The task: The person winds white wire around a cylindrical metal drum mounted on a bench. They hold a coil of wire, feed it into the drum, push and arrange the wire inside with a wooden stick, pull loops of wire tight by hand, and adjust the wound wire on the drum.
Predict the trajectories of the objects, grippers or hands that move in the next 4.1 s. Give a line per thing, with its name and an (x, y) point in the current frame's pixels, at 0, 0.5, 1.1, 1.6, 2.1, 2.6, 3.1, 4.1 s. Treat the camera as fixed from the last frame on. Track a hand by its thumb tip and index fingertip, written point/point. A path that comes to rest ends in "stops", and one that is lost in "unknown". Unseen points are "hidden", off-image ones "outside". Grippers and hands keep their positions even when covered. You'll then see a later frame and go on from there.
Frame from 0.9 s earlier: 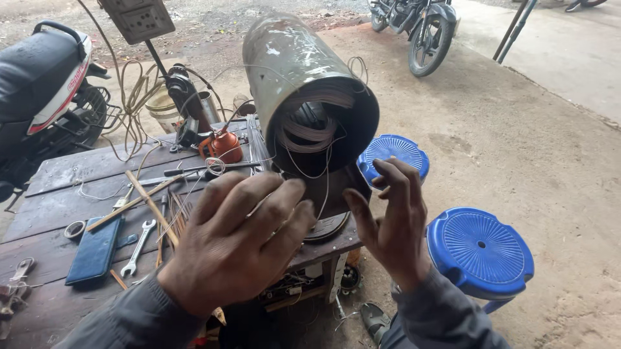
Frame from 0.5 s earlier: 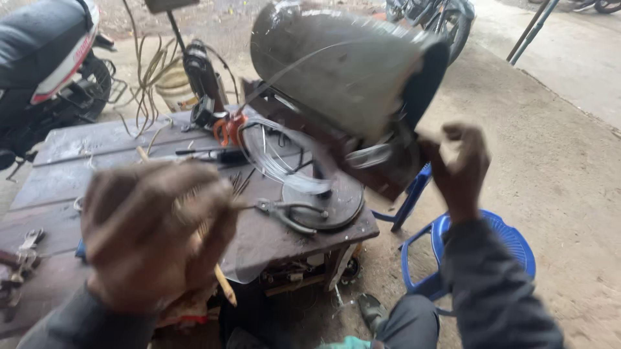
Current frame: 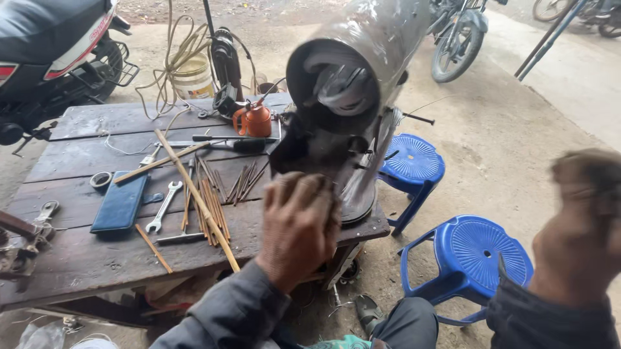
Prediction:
cylindrical metal drum on swivel cradle: (357, 63) (358, 50) (347, 49) (350, 44) (347, 39) (367, 44) stops
white wire winding: (338, 95) (368, 98) (388, 111) (391, 109) (381, 120) (359, 119) (359, 118) (373, 108)
left hand: (335, 202)/(326, 187) (350, 122)/(356, 103) (370, 125)/(373, 118) (383, 122)/(377, 111) (355, 135)/(354, 131) (360, 136)/(348, 92) (348, 140)/(350, 107) (358, 107)/(368, 99)
right hand: (560, 164)/(555, 169) (390, 105)/(388, 97) (390, 129)/(399, 109) (401, 112)/(415, 91) (401, 126)/(396, 104) (375, 127)/(386, 119) (385, 123)/(376, 98) (356, 148)/(369, 132)

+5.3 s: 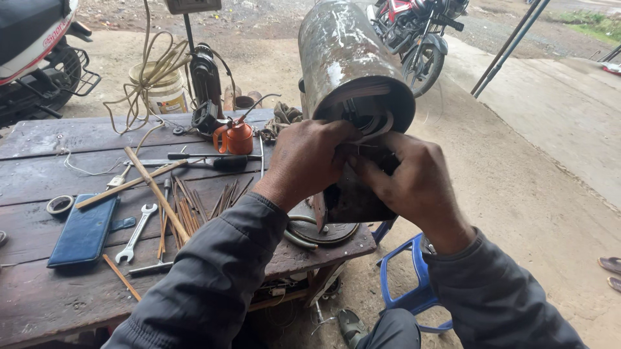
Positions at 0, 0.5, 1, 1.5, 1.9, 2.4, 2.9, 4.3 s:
left hand: (346, 153)/(354, 138) (347, 150)/(353, 138) (353, 150)/(352, 139) (347, 154)/(354, 139) (346, 152)/(359, 137) (352, 141)/(348, 127) (351, 158)/(353, 119) (355, 144)/(350, 148)
right hand: (359, 159)/(363, 142) (384, 136)/(374, 117) (372, 176)/(376, 165) (375, 150)/(371, 144) (375, 174)/(355, 153) (371, 159)/(369, 154) (370, 176)/(364, 156) (374, 124)/(386, 104)

